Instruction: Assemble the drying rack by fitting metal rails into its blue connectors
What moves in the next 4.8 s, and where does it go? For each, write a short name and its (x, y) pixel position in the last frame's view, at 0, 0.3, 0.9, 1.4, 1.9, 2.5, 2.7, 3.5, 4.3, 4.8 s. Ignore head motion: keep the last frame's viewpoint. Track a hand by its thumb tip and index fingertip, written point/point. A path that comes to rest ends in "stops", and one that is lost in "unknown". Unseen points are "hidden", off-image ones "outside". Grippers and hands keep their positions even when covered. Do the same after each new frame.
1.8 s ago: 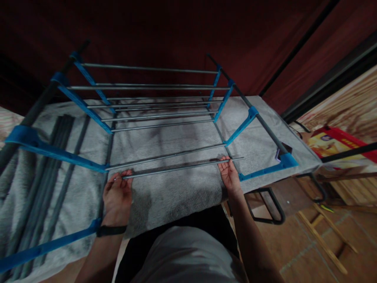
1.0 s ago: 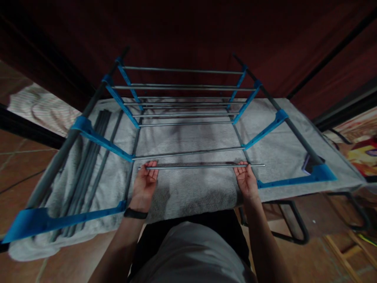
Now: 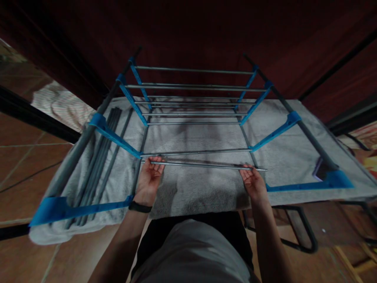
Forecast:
silver metal rail: (203, 165) (200, 166) (197, 163) (194, 159) (183, 156) (177, 151) (178, 152) (171, 156) (180, 157) (188, 161)
left hand: (149, 159)/(151, 159) (144, 156)/(146, 155) (141, 144)/(144, 142) (143, 132)/(145, 131) (137, 127)/(143, 126) (154, 131)/(161, 130) (162, 134)/(168, 133) (169, 146)/(172, 145) (191, 151)/(190, 150) (200, 157)/(198, 156)
right hand: (252, 168)/(251, 167) (253, 171)/(253, 171) (250, 177)/(251, 176) (247, 182)/(250, 179) unknown

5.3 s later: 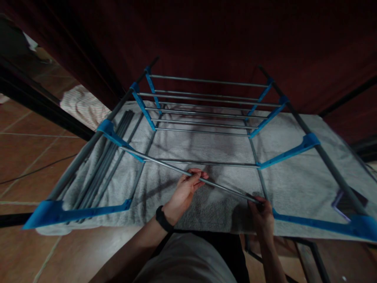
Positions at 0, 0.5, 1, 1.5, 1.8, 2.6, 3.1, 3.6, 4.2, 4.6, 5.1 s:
silver metal rail: (193, 176) (194, 178) (183, 173) (187, 173) (188, 176) (188, 177) (189, 180) (195, 177) (195, 177) (196, 175) (198, 175)
left hand: (203, 174)/(201, 173) (200, 175)/(197, 174) (197, 172)/(194, 171) (198, 173)/(197, 171) (203, 179)/(203, 175) (213, 184)/(211, 181) (209, 185)/(208, 181) (191, 176)/(189, 175) (167, 169)/(166, 168) (158, 173)/(156, 168) (171, 173)/(171, 171)
right hand: (251, 201)/(256, 199) (251, 199)/(256, 198) (252, 193)/(255, 189) (261, 189)/(259, 190) (263, 188)/(260, 191) (264, 191)/(260, 194) (260, 194)/(261, 190) (266, 193)/(264, 196) (264, 192)/(265, 192) (263, 183)/(262, 183) (261, 183)/(260, 181)

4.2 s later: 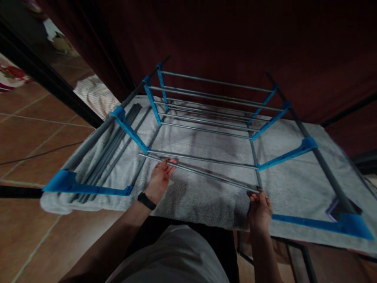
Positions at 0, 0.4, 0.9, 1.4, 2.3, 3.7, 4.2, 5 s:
silver metal rail: (194, 171) (196, 170) (198, 170) (197, 173) (195, 175) (192, 170) (195, 169) (191, 160)
left hand: (168, 162)/(167, 160) (159, 165)/(158, 159) (172, 165)/(172, 164) (181, 172)/(184, 170) (181, 172)/(181, 171) (189, 167)/(188, 167) (206, 168)/(204, 170) (209, 163)/(208, 162)
right hand: (260, 192)/(261, 193) (259, 183)/(258, 183) (258, 184)/(257, 182) (260, 184)/(258, 182) (256, 185)/(257, 183) (256, 186)/(256, 182) (259, 187)/(262, 184) (252, 185)/(258, 183)

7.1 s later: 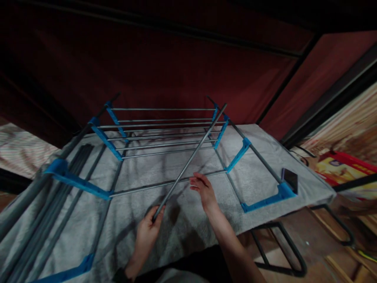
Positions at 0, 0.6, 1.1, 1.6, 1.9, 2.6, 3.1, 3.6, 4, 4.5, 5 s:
silver metal rail: (190, 162) (192, 184) (193, 193) (199, 203) (197, 196) (196, 191) (194, 193) (193, 193) (188, 193) (183, 195) (182, 196)
left hand: (165, 210)/(165, 208) (144, 239)/(147, 233) unknown
right hand: (196, 180)/(195, 176) (208, 162)/(209, 159) (222, 159)/(224, 157) (233, 173)/(235, 171) (228, 180)/(231, 179) (219, 184)/(220, 181) (222, 187)/(221, 184) (222, 187)/(221, 184) (222, 185)/(221, 181) (232, 184)/(226, 181) (231, 184)/(225, 181)

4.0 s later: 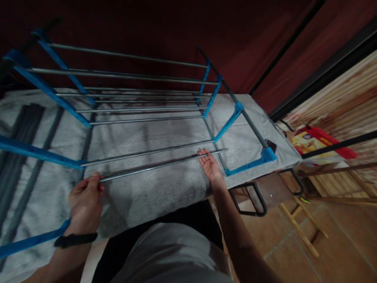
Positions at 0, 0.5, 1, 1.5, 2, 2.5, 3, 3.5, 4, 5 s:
silver metal rail: (172, 162) (167, 163) (167, 165) (171, 164) (179, 163) (186, 161) (189, 160) (193, 160) (196, 160) (200, 159)
left hand: (100, 174)/(99, 179) (87, 176)/(82, 186) unknown
right hand: (208, 154)/(206, 151) (217, 153)/(212, 150) (216, 153)/(211, 150) (215, 154)/(211, 151) (213, 154)/(210, 151) (212, 154)/(211, 151) stops

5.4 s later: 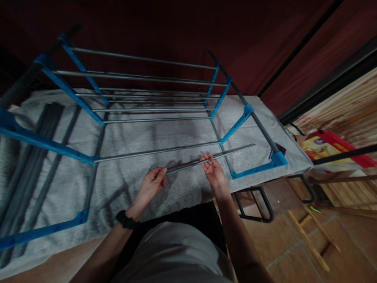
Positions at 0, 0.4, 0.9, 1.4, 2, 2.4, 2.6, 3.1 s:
silver metal rail: (209, 158) (195, 162) (182, 162) (157, 155) (122, 151) (114, 149) (127, 145) (144, 148)
left hand: (168, 169)/(166, 177) (140, 162)/(142, 166) (140, 159)/(144, 160) (84, 139)/(95, 138) (68, 121)/(92, 123) (99, 129)/(118, 132) (118, 133)/(126, 135) (142, 141)/(143, 139)
right hand: (210, 157)/(210, 155) (202, 160)/(203, 158) (193, 161)/(193, 159) (218, 164)/(218, 160) unknown

